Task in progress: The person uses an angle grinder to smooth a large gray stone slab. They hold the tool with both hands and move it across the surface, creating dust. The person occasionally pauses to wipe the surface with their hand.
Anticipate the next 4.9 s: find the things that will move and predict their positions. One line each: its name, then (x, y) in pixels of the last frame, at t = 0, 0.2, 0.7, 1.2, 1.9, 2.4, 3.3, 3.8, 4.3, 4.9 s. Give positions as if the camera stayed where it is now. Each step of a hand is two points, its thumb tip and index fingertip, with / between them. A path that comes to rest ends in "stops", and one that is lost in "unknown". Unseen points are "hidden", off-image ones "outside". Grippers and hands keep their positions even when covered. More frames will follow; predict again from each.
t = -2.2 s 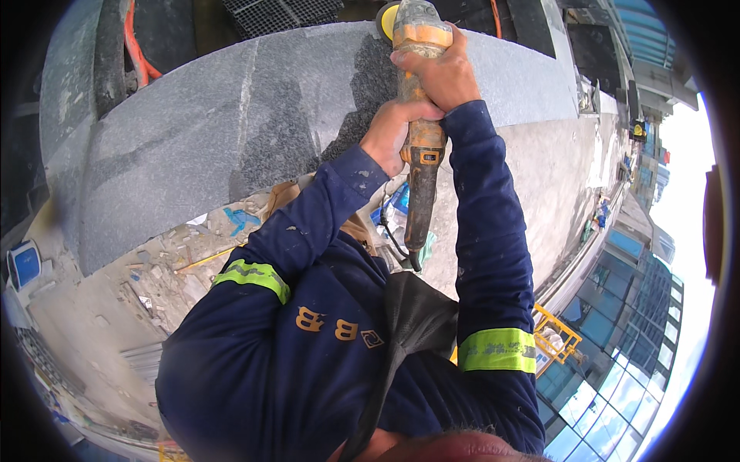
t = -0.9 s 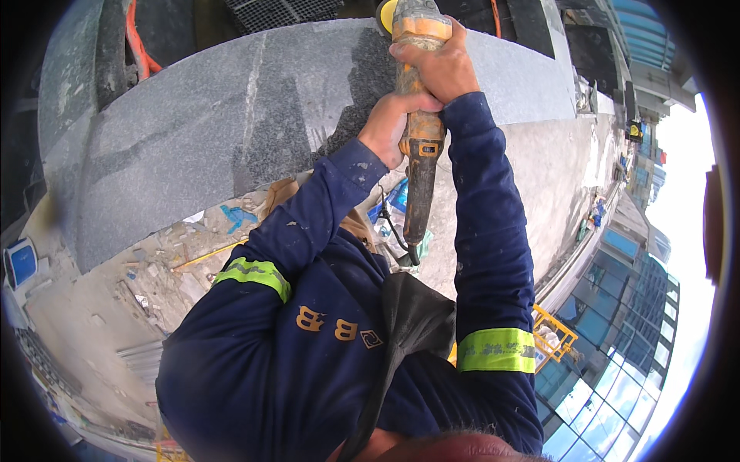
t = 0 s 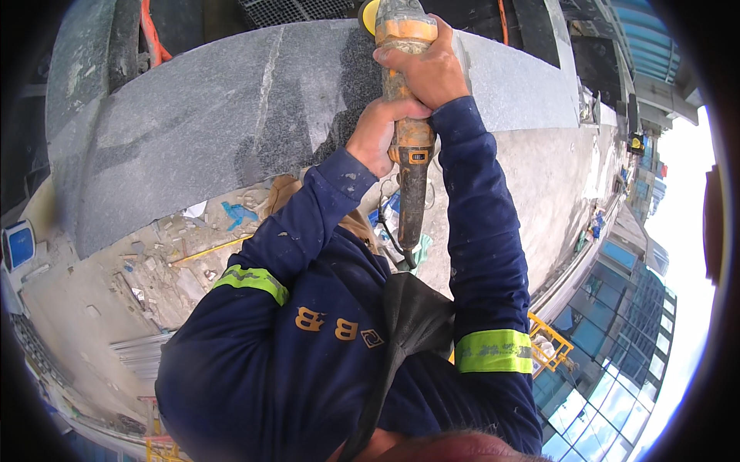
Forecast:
orange angle grinder: (409, 112) (426, 111) (434, 112) (441, 117) (445, 122) (454, 122) (454, 117) (454, 111) (451, 121) (453, 126)
left hand: (421, 105)/(432, 104) (436, 104)/(444, 104) (447, 105)/(454, 105) (455, 110)/(461, 112) (460, 117)/(465, 119) (465, 117)/(469, 118) (465, 111)/(471, 113) (464, 104)/(471, 106) (466, 116)/(470, 116) (466, 124)/(471, 125)
right hand: (382, 57)/(438, 25) (400, 52)/(457, 25) (413, 56)/(466, 33) (425, 63)/(475, 41) (431, 69)/(479, 49) (436, 67)/(482, 48) (437, 63)/(485, 44) (437, 56)/(484, 39) (436, 67)/(482, 47) (436, 74)/(484, 53)

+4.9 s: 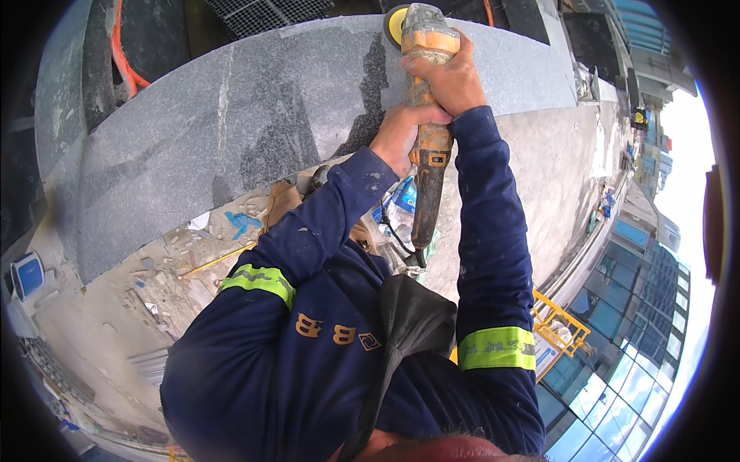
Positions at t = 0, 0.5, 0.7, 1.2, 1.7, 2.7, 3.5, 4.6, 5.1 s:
orange angle grinder: (430, 118) (423, 119) (412, 121) (413, 119) (396, 112) (362, 108) (367, 105) (377, 108) (399, 106)
left hand: (442, 114)/(450, 115) (434, 116)/(441, 115) (427, 118)/(433, 116) (425, 117)/(433, 111) (409, 107)/(418, 96) (368, 99)/(385, 91) (383, 96)/(392, 89) (390, 98)/(401, 91) (417, 98)/(423, 93)
right hand: (405, 64)/(457, 35) (392, 63)/(447, 29) (383, 68)/(438, 29) (380, 62)/(438, 23) (341, 51)/outside (303, 48)/outside (312, 41)/outside (321, 42)/outside (354, 38)/outside

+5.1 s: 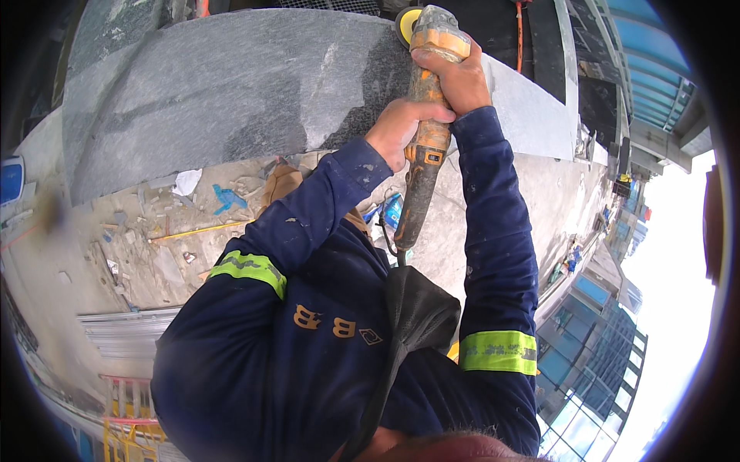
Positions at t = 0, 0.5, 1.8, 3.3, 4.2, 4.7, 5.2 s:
orange angle grinder: (430, 117) (417, 115) (421, 117) (408, 115) (420, 119) (405, 116) (424, 122)
left hand: (449, 113)/(452, 112) (432, 111)/(439, 109) (435, 115)/(441, 112) (425, 114)/(431, 109) (437, 117)/(442, 116) (422, 115)/(428, 112) (437, 120)/(443, 120)
right hand: (415, 57)/(461, 39) (398, 56)/(447, 31) (403, 59)/(451, 37) (384, 53)/(439, 25) (401, 58)/(452, 35) (385, 56)/(440, 28) (407, 62)/(457, 41)

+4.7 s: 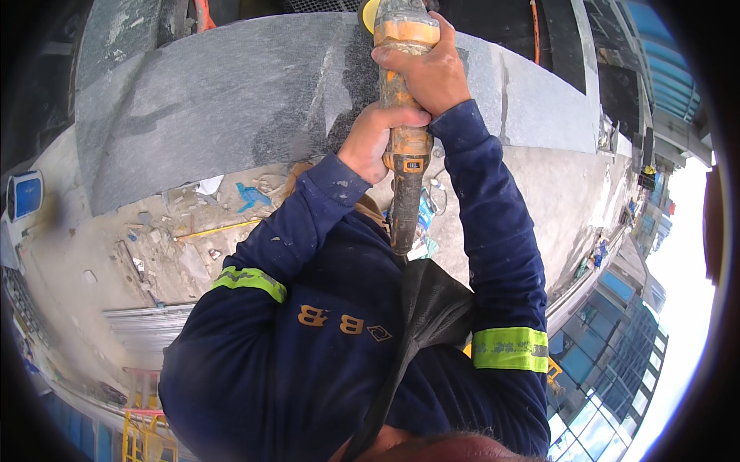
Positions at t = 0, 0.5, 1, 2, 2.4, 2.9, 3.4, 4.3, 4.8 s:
orange angle grinder: (407, 118) (428, 122) (407, 115) (403, 111) (402, 107) (395, 103) (388, 100) (410, 115) (380, 112)
left hand: (422, 116)/(431, 112) (440, 120)/(448, 119) (418, 111)/(429, 105) (412, 107)/(422, 103) (414, 107)/(421, 104) (407, 96)/(416, 96) (396, 97)/(407, 95) (422, 110)/(430, 109) (391, 108)/(401, 104)
right hand: (382, 58)/(439, 22) (405, 62)/(459, 35) (374, 52)/(432, 14) (366, 46)/(422, 4) (368, 44)/(423, 3) (361, 40)/outside (352, 40)/outside (382, 54)/(439, 22) (342, 52)/(401, 6)

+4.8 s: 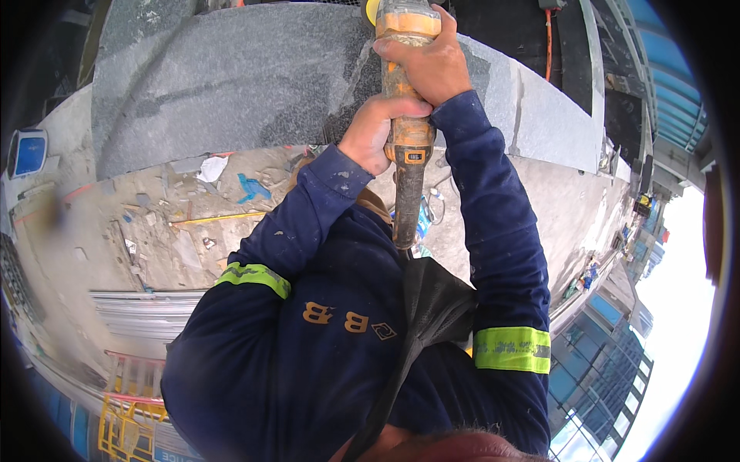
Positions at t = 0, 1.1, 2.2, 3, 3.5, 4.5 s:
orange angle grinder: (409, 110) (413, 113) (490, 136) (467, 118) (451, 106) (435, 89)
left hand: (422, 106)/(430, 105) (425, 109)/(434, 108) (492, 163)/(500, 132) (479, 132)/(482, 115) (460, 125)/(460, 101) (441, 105)/(440, 82)
right hand: (380, 48)/(438, 13) (388, 50)/(442, 19) (538, 140)/(553, 131) (453, 281)/(463, 283) (423, 254)/(425, 257) (406, 252)/(407, 256)

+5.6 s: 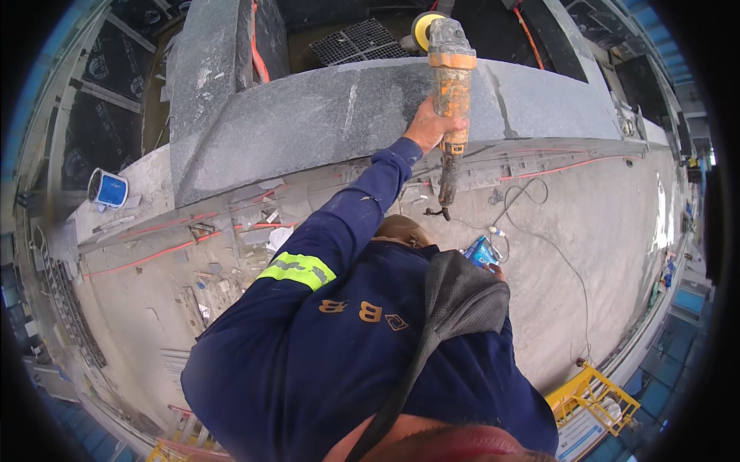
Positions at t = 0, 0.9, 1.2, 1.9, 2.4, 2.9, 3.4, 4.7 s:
orange angle grinder: (452, 110) (450, 107) (448, 107) (452, 106) (440, 111) (449, 115) (469, 132) (431, 106)
left hand: (466, 123)/(460, 98) (465, 119)/(452, 90) (464, 114)/(450, 87) (474, 118)/(456, 90) (460, 118)/(446, 99) (464, 124)/(448, 111) (301, 143)/(329, 126) (445, 103)/(439, 97)
right hand: (484, 264)/(487, 264) (432, 63)/(470, 41) (421, 65)/(449, 39) (427, 68)/(443, 45) (406, 79)/(421, 57) (426, 80)/(435, 66) (458, 85)/(465, 76) (391, 65)/(420, 45)

